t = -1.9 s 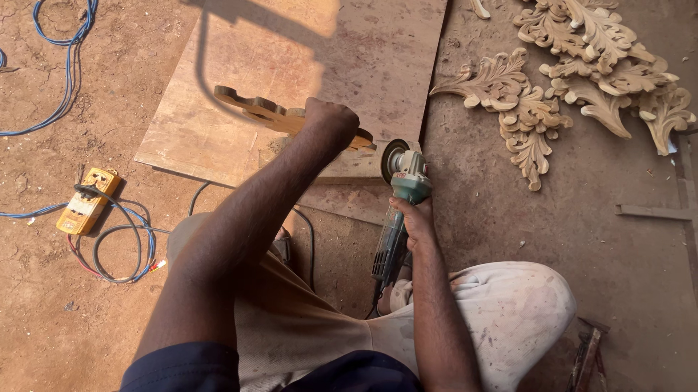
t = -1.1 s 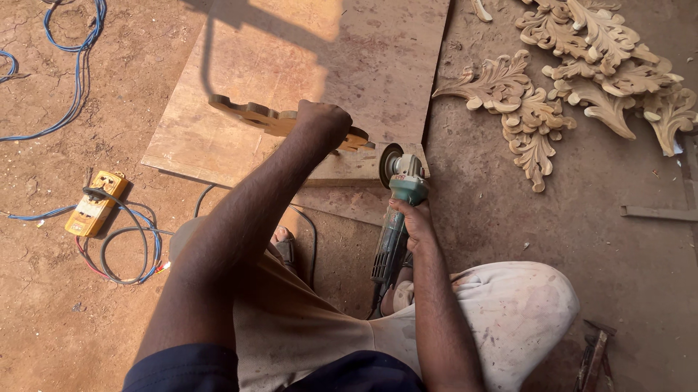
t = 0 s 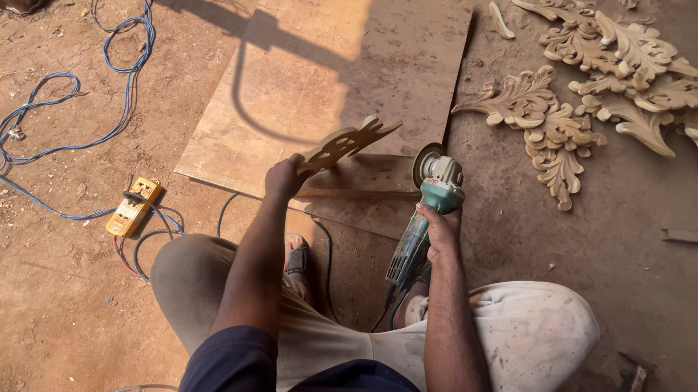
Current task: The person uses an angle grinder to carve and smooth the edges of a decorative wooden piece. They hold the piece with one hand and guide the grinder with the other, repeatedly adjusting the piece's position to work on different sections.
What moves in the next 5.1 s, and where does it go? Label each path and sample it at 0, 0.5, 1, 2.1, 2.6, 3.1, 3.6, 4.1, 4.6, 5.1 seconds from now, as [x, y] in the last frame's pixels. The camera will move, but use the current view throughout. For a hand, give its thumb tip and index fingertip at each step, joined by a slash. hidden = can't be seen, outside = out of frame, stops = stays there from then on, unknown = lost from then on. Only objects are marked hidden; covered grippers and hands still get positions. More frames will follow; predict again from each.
green angle grinder: [431, 211] [434, 208] [408, 223] [395, 229] [393, 231] [394, 241] [397, 235] [393, 234] [392, 239] [403, 235]
carved wooden leaf ornament: [338, 147] [316, 138] [327, 185] [331, 202] [332, 203] [338, 202] [334, 205] [335, 209] [333, 207] [311, 178]
left hand: [313, 168]/[305, 159] [312, 140]/[314, 138] [321, 180]/[322, 174] [331, 214]/[338, 201] [331, 216]/[338, 202] [324, 206]/[327, 198] [322, 211]/[327, 205] [326, 220]/[330, 211] [322, 217]/[327, 208] [304, 179]/[300, 175]
right hand: [420, 205]/[438, 191] [414, 205]/[444, 187] [392, 227]/[426, 206] [380, 236]/[422, 214] [379, 238]/[420, 216] [379, 237]/[392, 224] [385, 239]/[415, 219] [380, 241]/[417, 217] [380, 240]/[406, 222] [393, 227]/[402, 211]

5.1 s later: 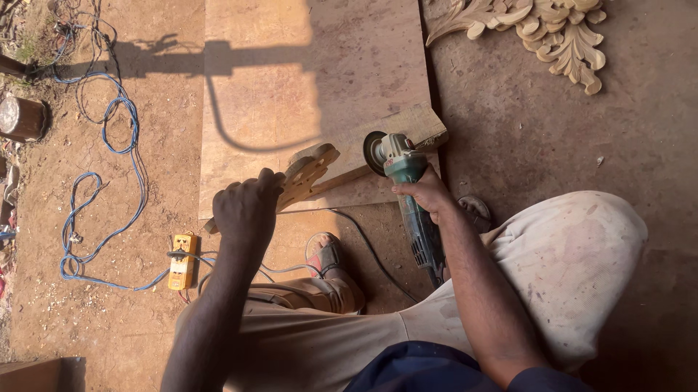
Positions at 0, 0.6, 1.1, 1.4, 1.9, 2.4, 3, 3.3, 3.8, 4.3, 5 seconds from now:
green angle grinder: [410, 194] [386, 190] [379, 195] [381, 191] [380, 191] [383, 186] [382, 189] [400, 174] [434, 172] [439, 166] [397, 179]
carved wooden leaf ornament: [286, 185] [273, 164] [268, 170] [270, 170] [275, 169] [275, 167] [289, 164] [314, 161] [338, 157] [324, 145] [304, 132]
left hand: [279, 189]/[274, 187] [267, 170]/[261, 171] [270, 174]/[260, 178] [270, 175]/[266, 175] [273, 179]/[271, 175] [271, 176]/[270, 175] [279, 185]/[280, 178] [313, 203]/[312, 194] [351, 165]/[346, 121] [338, 134]/[316, 110] [306, 131]/[304, 122]
right hand: [395, 191]/[401, 170] [368, 197]/[383, 153] [362, 203]/[366, 168] [367, 196]/[370, 177] [362, 202]/[376, 161] [365, 196]/[379, 163] [367, 188]/[372, 173] [392, 163]/[397, 155] [427, 158]/[433, 154] [428, 156]/[441, 146] [382, 178]/[390, 163]

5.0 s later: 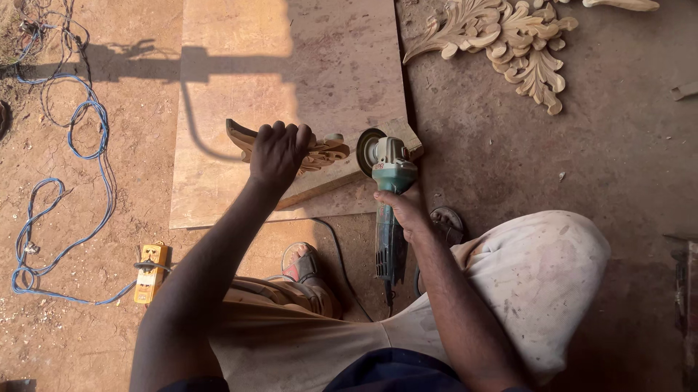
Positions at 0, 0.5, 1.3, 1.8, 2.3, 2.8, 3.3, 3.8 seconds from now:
carved wooden leaf ornament: [300, 150] [306, 158] [300, 155] [303, 153] [316, 160] [319, 158] [318, 157] [308, 155]
left hand: [302, 149]/[301, 140] [306, 155]/[309, 145] [297, 155]/[302, 143] [304, 151]/[308, 142] [324, 156]/[334, 142] [327, 155]/[335, 142] [318, 158]/[331, 141] [313, 152]/[315, 143]
right hand: [376, 197]/[384, 181] [370, 201]/[376, 187] [368, 203]/[372, 191] [379, 197]/[386, 183] [382, 203]/[411, 174] [387, 201]/[405, 178] [388, 199]/[407, 173] [380, 202]/[386, 191]

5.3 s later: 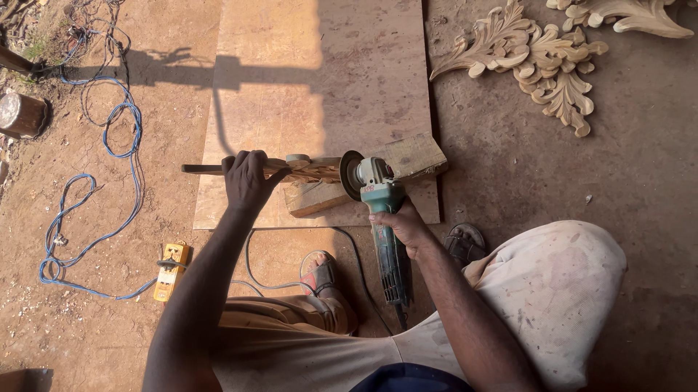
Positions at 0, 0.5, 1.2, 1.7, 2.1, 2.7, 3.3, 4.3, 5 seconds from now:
green angle grinder: [385, 223] [395, 215] [399, 223] [405, 217] [401, 215] [410, 204] [407, 212] [389, 209] [394, 206]
carved wooden leaf ornament: [284, 169] [288, 165] [295, 159] [289, 160] [272, 176] [305, 168] [321, 187] [310, 194] [311, 195]
left hand: [289, 173]/[265, 161] [294, 169]/[270, 156] [299, 163]/[277, 150] [291, 161]/[268, 151] [259, 168]/[256, 164] [284, 171]/[276, 166] [320, 189]/[308, 180] [327, 190]/[318, 189] [329, 193]/[319, 191]
right hand: [372, 219]/[375, 203] [383, 211]/[384, 201] [388, 214]/[385, 208] [394, 209]/[398, 206] [391, 207]/[396, 199] [400, 197]/[408, 185] [390, 212]/[407, 191] [373, 219]/[405, 187] [377, 217]/[416, 182]

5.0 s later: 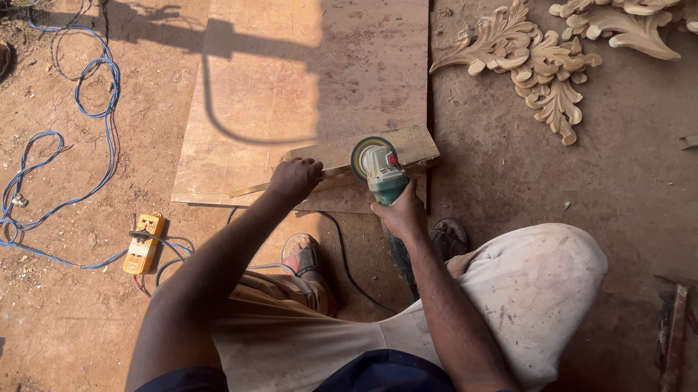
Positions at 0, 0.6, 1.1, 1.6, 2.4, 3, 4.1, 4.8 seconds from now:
green angle grinder: [390, 197] [387, 199] [391, 199] [386, 199] [386, 200] [392, 204] [429, 198] [428, 199]
carved wooden leaf ornament: [305, 177] [305, 178] [305, 178] [304, 178] [306, 179] [307, 178] [320, 156] [327, 144]
left hand: [324, 177]/[314, 174] [325, 179]/[315, 174] [323, 176]/[315, 174] [323, 177]/[315, 173] [324, 177]/[316, 175] [325, 176]/[316, 174] [338, 178]/[324, 154] [345, 115]/[318, 101]
right hand: [373, 206]/[415, 175] [371, 208]/[404, 179] [374, 206]/[404, 181] [369, 209]/[406, 179] [371, 210]/[408, 180] [375, 208]/[404, 183] [424, 186]/[432, 179] [421, 188]/[427, 182]

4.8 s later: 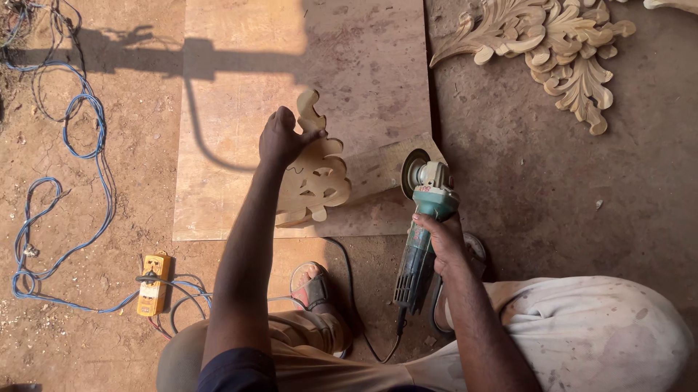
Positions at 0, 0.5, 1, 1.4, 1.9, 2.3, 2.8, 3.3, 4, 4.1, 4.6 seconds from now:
green angle grinder: [424, 226] [397, 229] [383, 234] [371, 232] [379, 230] [382, 230] [394, 229] [390, 229] [401, 230] stops
carved wooden leaf ornament: [309, 172] [293, 166] [299, 178] [295, 184] [294, 186] [295, 187] [308, 185] [312, 184] [320, 184] stops
left hand: [324, 137]/[292, 125] [285, 152]/[257, 149] [294, 169]/[265, 170] [300, 175]/[269, 175] [301, 177]/[270, 176] [308, 181]/[275, 178] [329, 180]/[302, 172] [340, 173]/[311, 167] [363, 172]/[336, 165] stops
right hand: [415, 216]/[422, 205] [385, 225]/[390, 208] [368, 231]/[371, 218] [361, 225]/[361, 219] [368, 223]/[367, 219] [371, 221]/[370, 217] [382, 216]/[383, 215] [382, 218]/[382, 216] [384, 227]/[395, 212] [384, 228]/[395, 214] [388, 223]/[395, 214]

